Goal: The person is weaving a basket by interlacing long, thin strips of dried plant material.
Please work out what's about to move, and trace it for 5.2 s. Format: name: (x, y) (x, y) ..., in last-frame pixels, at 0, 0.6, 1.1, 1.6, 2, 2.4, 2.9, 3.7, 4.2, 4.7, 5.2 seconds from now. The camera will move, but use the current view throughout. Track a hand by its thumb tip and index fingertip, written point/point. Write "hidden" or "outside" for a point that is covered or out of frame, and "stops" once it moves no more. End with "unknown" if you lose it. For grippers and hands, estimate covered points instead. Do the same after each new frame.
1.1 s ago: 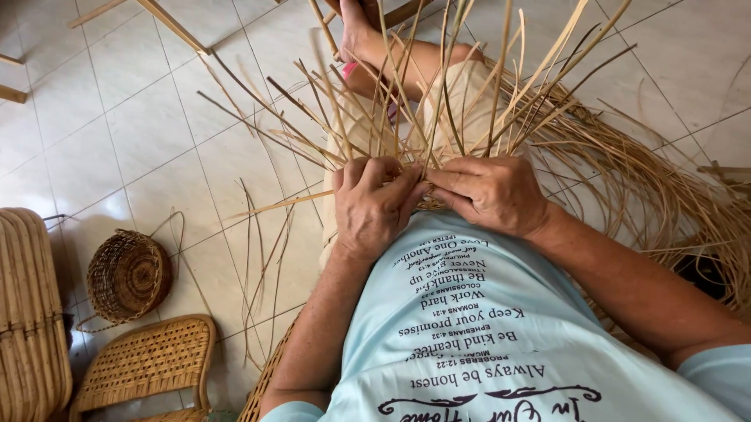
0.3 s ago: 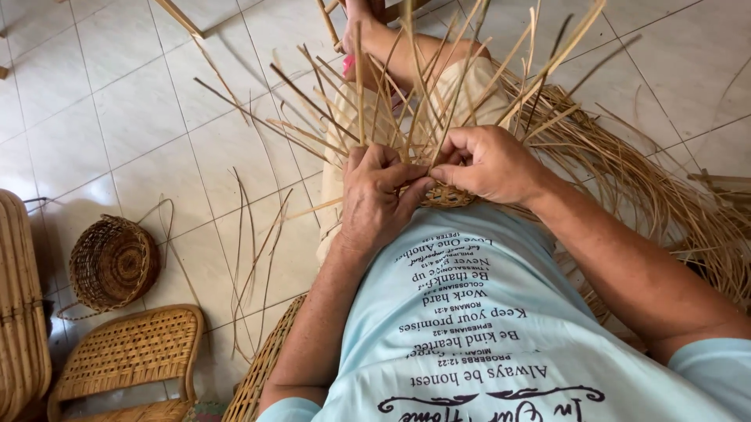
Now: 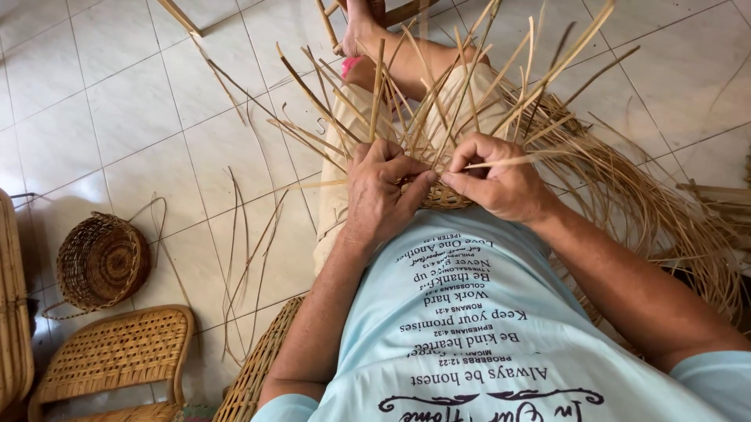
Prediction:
unfinished open-weave basket with long spokes: (432, 173) (443, 170) (436, 165) (432, 163) (404, 142) (392, 143) (411, 140) (395, 148) (417, 155) (431, 160) (427, 152)
left hand: (435, 174)/(428, 174) (434, 187)/(422, 173) (431, 188)/(414, 174) (407, 211)/(412, 213) (386, 212)/(392, 213) (371, 195)/(311, 151) (397, 204)/(343, 145) (372, 204)/(310, 153) (377, 202)/(341, 139) (384, 217)/(370, 150) (360, 215)/(301, 176)
right hand: (447, 178)/(447, 170) (504, 161)/(495, 145) (470, 189)/(464, 145) (507, 170)/(495, 153) (476, 166)/(462, 130) (464, 169)/(459, 126) (471, 132)/(447, 127) (447, 140)/(422, 136) (465, 128)/(431, 103) (470, 116)/(452, 121) (477, 113)/(450, 114)

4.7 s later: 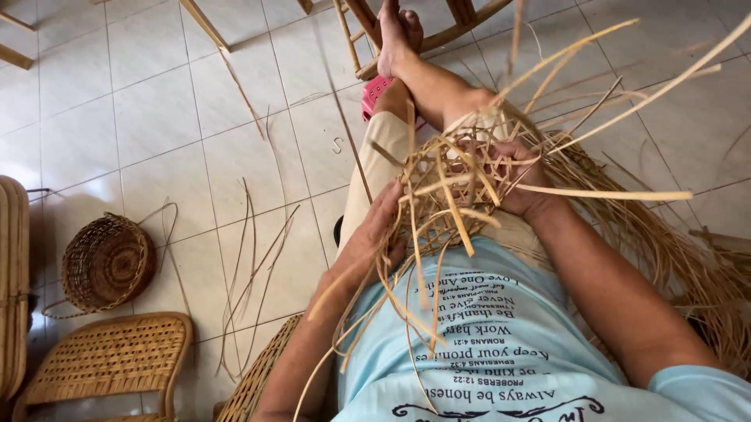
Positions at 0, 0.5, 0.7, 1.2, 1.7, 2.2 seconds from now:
unfinished open-weave basket with long spokes: (453, 190) (447, 182) (445, 185) (440, 185) (439, 183) (438, 178)
left hand: (405, 243)/(397, 177) (380, 239)/(325, 196) (370, 245)/(365, 235) (388, 233)/(390, 199) (374, 248)/(358, 222) (363, 194)/(353, 166)
right hand: (492, 150)/(473, 153) (500, 148)/(473, 146) (501, 147)/(474, 139) (491, 162)/(464, 142) (504, 142)/(484, 143) (486, 157)/(460, 144)

